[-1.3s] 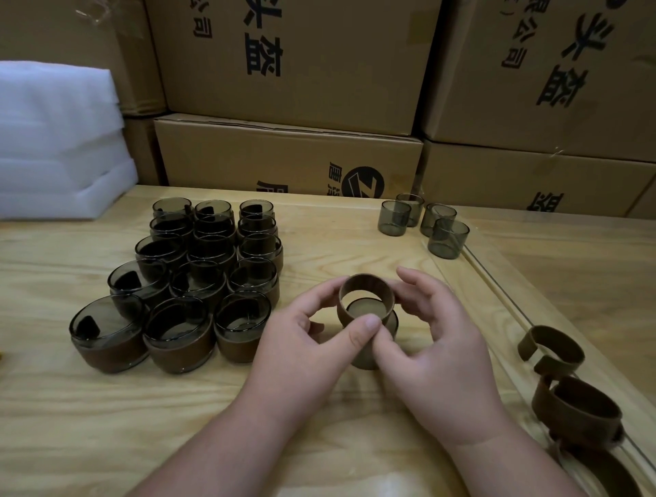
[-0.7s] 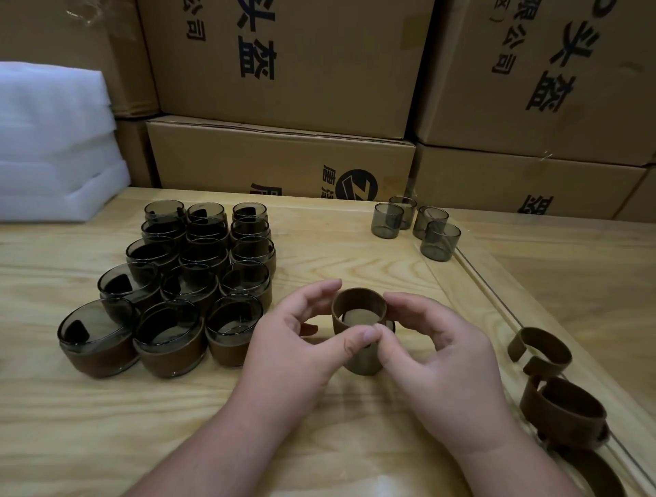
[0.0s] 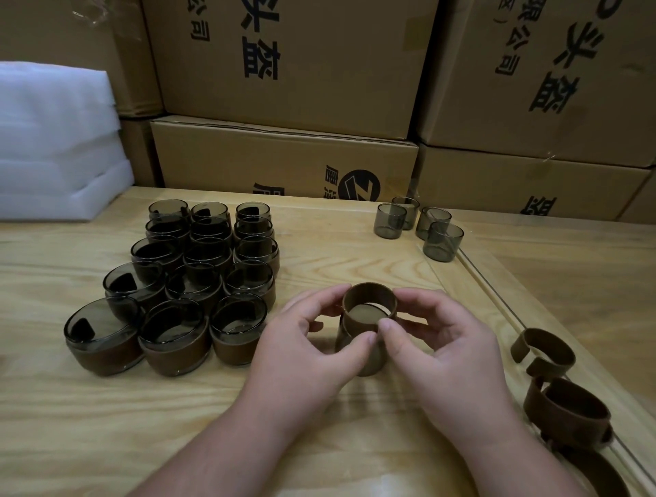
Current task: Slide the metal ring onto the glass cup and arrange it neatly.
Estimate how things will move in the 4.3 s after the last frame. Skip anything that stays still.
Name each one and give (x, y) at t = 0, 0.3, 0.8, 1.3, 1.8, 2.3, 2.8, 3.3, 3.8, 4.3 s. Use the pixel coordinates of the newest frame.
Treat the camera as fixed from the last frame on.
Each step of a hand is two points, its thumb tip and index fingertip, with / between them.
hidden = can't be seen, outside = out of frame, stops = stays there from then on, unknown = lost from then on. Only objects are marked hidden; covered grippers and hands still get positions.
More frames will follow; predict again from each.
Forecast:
brown open metal ring: (369, 306) (365, 308) (365, 311) (364, 310) (359, 320) (355, 323) (353, 326) (369, 324) (376, 320) (388, 338)
smoky glass cup: (363, 344) (363, 344) (363, 344) (363, 344) (357, 349) (352, 345) (352, 339) (367, 325) (378, 327) (391, 351)
left hand: (376, 343)/(357, 288) (375, 341)/(355, 282) (359, 338)/(353, 280) (356, 335)/(357, 281) (364, 338)/(367, 299) (321, 301)/(341, 270) (325, 301)/(342, 282) (348, 304)/(366, 290) (358, 310)/(371, 317) (380, 344)/(384, 338)
right hand: (384, 329)/(390, 298) (371, 330)/(386, 307) (377, 332)/(381, 307) (377, 330)/(382, 308) (374, 333)/(377, 311) (386, 315)/(375, 304) (380, 321)/(369, 317) (382, 311)/(375, 301) (400, 284)/(350, 310) (402, 292)/(375, 325)

